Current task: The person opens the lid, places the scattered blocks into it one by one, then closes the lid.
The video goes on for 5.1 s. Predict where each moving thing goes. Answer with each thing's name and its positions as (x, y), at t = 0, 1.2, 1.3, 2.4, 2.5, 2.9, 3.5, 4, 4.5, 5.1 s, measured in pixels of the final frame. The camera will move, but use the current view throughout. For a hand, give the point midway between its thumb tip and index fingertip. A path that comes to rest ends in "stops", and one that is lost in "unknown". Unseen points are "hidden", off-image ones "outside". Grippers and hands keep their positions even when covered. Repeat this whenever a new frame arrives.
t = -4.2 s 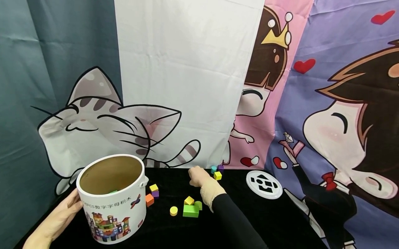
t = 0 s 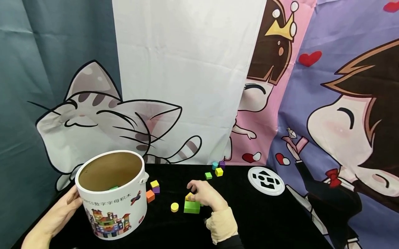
yellow rectangular block: (189, 197) (191, 196) (191, 196) (179, 184) (177, 184) (154, 177) (106, 166) (105, 172) (106, 175) hidden
right hand: (187, 195) (188, 199) (188, 199) (176, 186) (174, 186) (149, 179) (100, 166) (100, 174) (101, 177) (102, 177)

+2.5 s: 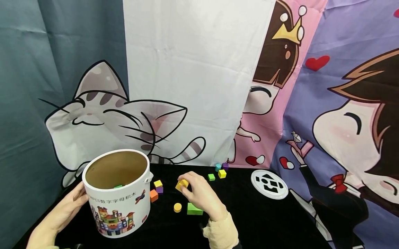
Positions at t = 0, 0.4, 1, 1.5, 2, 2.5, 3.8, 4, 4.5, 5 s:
yellow rectangular block: (181, 185) (159, 177) (112, 164) (112, 170) (112, 173) hidden hidden hidden hidden hidden
right hand: (178, 186) (154, 178) (106, 164) (106, 172) (107, 175) (108, 175) (189, 191) (198, 195) (195, 204) (196, 211)

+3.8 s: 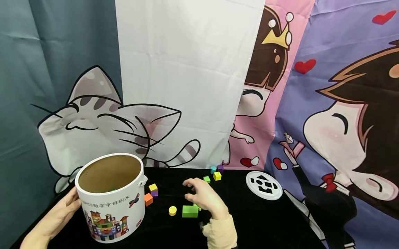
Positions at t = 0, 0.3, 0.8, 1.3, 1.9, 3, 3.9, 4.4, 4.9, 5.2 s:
large green rectangular block: (190, 211) (190, 211) (190, 211) (188, 211) (189, 200) (161, 191) (111, 171) (101, 177) (103, 180) (103, 179)
right hand: (183, 193) (192, 198) (190, 207) (191, 214) (191, 202) (163, 193) (113, 173) (102, 177) (103, 183) (103, 182)

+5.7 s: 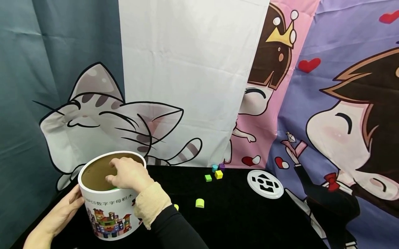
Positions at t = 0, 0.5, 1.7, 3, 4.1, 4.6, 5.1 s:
lime green half-round block: (199, 203) (199, 203) (195, 202) (195, 184) (113, 163) (108, 169) hidden
right hand: (105, 173) (115, 167) (194, 204) (191, 188) (109, 167) (105, 172) (104, 180)

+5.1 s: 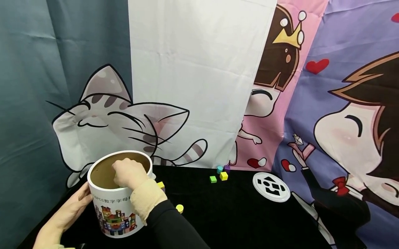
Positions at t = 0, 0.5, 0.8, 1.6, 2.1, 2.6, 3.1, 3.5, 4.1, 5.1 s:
yellow cylinder block: (180, 208) (180, 208) (180, 208) (180, 208) (180, 208) (180, 206) (182, 202) (181, 195) (152, 179) hidden
right hand: (112, 179) (110, 180) (109, 175) (159, 170) (175, 205) (177, 212) (180, 208) (177, 198) (146, 179) (114, 171)

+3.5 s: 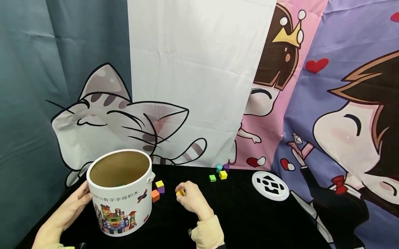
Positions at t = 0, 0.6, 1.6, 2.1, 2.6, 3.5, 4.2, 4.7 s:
yellow cylinder block: (180, 194) (151, 177) hidden hidden hidden hidden hidden hidden
right hand: (176, 197) (146, 178) (113, 170) (112, 175) (112, 176) (120, 156) (205, 167) (209, 180)

